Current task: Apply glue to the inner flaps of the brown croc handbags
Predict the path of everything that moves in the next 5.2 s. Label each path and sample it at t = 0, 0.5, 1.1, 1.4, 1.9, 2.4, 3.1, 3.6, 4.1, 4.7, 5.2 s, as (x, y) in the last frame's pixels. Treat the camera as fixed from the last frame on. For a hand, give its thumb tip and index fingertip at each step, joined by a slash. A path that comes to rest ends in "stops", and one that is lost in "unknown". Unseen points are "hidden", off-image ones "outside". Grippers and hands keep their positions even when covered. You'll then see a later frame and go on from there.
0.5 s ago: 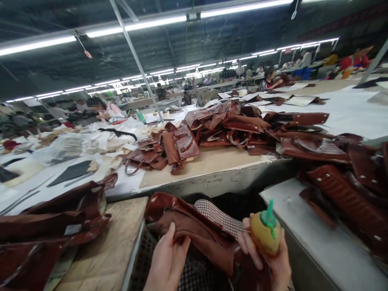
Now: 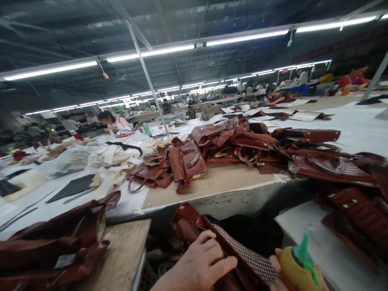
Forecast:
glue squeeze bottle with green nozzle: (278, 247) (263, 224) (309, 271) (315, 284) (295, 261) (303, 290) outside outside outside outside outside
brown croc handbag: (215, 251) (196, 251) (205, 264) (215, 275) (215, 276) (217, 279) (217, 279) (217, 279) (218, 281) (219, 280) (219, 284)
left hand: (227, 271)/(233, 263) outside (211, 223)/(213, 228) (223, 230)/(227, 233) (223, 230)/(226, 234) (226, 232)/(229, 236) (227, 233)/(229, 238) (226, 233)/(229, 237) (227, 235)/(228, 240) (229, 237)/(231, 240) (229, 239)/(231, 242)

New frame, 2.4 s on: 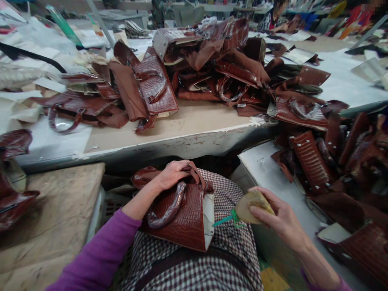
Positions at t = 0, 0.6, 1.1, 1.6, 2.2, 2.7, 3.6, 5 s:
glue squeeze bottle with green nozzle: (251, 208) (252, 214) (254, 225) (255, 229) (255, 233) (256, 236) (251, 206) (244, 197)
brown croc handbag: (178, 210) (178, 209) (178, 210) (179, 211) (180, 210) (180, 212) (179, 212) (159, 197)
left hand: (192, 173)/(194, 176) (192, 174)/(194, 177) (191, 174)/(194, 176) (192, 175)/(193, 179) (194, 176)/(196, 179) (194, 178)/(196, 180) (193, 177)/(195, 179) (165, 203)/(176, 200)
right hand: (250, 207)/(249, 193) (251, 210)/(249, 198) (254, 220)/(250, 210) unknown

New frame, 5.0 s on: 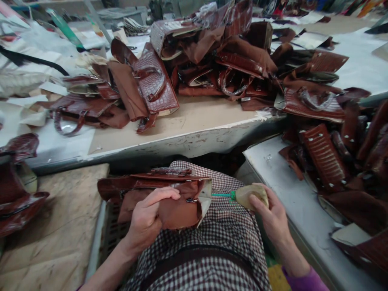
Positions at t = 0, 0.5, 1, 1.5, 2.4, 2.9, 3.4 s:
glue squeeze bottle with green nozzle: (250, 196) (242, 194) (243, 199) (244, 220) (247, 211) (245, 211) (243, 214)
left hand: (167, 204)/(178, 201) (171, 214)/(182, 212) (172, 217)/(181, 215) (175, 218)/(182, 215) stops
right hand: (251, 197)/(254, 187) (241, 190)/(244, 183) (244, 197)/(247, 190) (245, 213)/(243, 207) (249, 207)/(250, 201) (246, 207)/(246, 200) (245, 209)/(244, 202)

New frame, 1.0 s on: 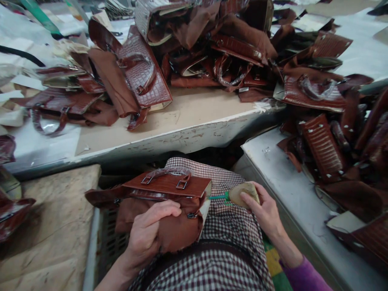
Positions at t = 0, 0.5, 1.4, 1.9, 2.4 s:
glue squeeze bottle with green nozzle: (242, 195) (243, 216) (246, 207) (244, 207) (242, 210)
right hand: (243, 193)/(246, 185) (244, 210)/(242, 203) (249, 203)/(249, 196) (245, 203)/(245, 196) (245, 205)/(244, 197)

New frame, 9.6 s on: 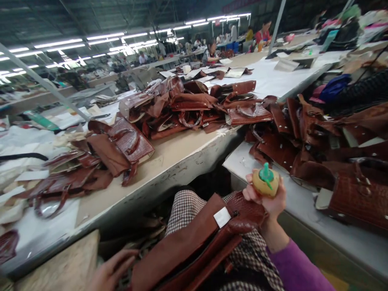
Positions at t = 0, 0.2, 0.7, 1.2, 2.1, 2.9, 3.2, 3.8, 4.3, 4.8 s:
glue squeeze bottle with green nozzle: (266, 181) (261, 179) (258, 180) (220, 172) (251, 203) (229, 190) (227, 187) (224, 187) (230, 200) (233, 211)
brown croc handbag: (194, 247) (195, 249) (200, 243) (195, 258) hidden (181, 220) stops
left hand: (136, 243)/(136, 242) (145, 230)/(152, 218) (198, 229)/(201, 237) (207, 229)/(218, 221) unknown
right hand: (280, 176)/(257, 175) (276, 175)/(252, 175) (273, 176)/(249, 172) (233, 162)/(216, 170) (254, 198)/(246, 190) (227, 190)/(229, 178) (224, 187)/(227, 175) (222, 186)/(225, 176) (227, 198)/(227, 188) (230, 208)/(229, 195)

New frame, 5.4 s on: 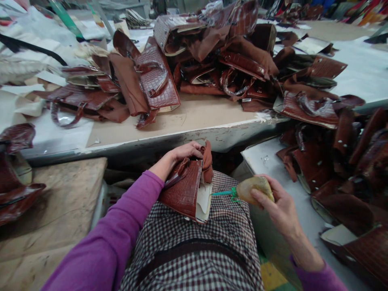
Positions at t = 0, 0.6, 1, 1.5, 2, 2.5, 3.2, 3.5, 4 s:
glue squeeze bottle with green nozzle: (252, 191) (248, 195) (249, 199) (273, 203) (253, 209) (251, 207) (243, 208) (240, 209) (240, 211)
brown croc handbag: (187, 185) (188, 185) (188, 185) (182, 184) (166, 192) (165, 196) (160, 204) (157, 208) (155, 214)
left hand: (203, 159)/(205, 160) (204, 159)/(205, 160) (204, 160)/(206, 160) (193, 156)/(197, 154) (184, 185)/(192, 184) (183, 186)/(190, 189) (174, 201)/(187, 205) (173, 207)/(185, 209) (176, 219)/(187, 219)
right hand: (252, 190)/(255, 179) (248, 193)/(250, 180) (248, 198)/(250, 184) (276, 200)/(271, 190) (254, 209)/(258, 197) (252, 205)/(255, 196) (244, 205)/(246, 196) (242, 207)/(243, 197) (241, 207)/(243, 198)

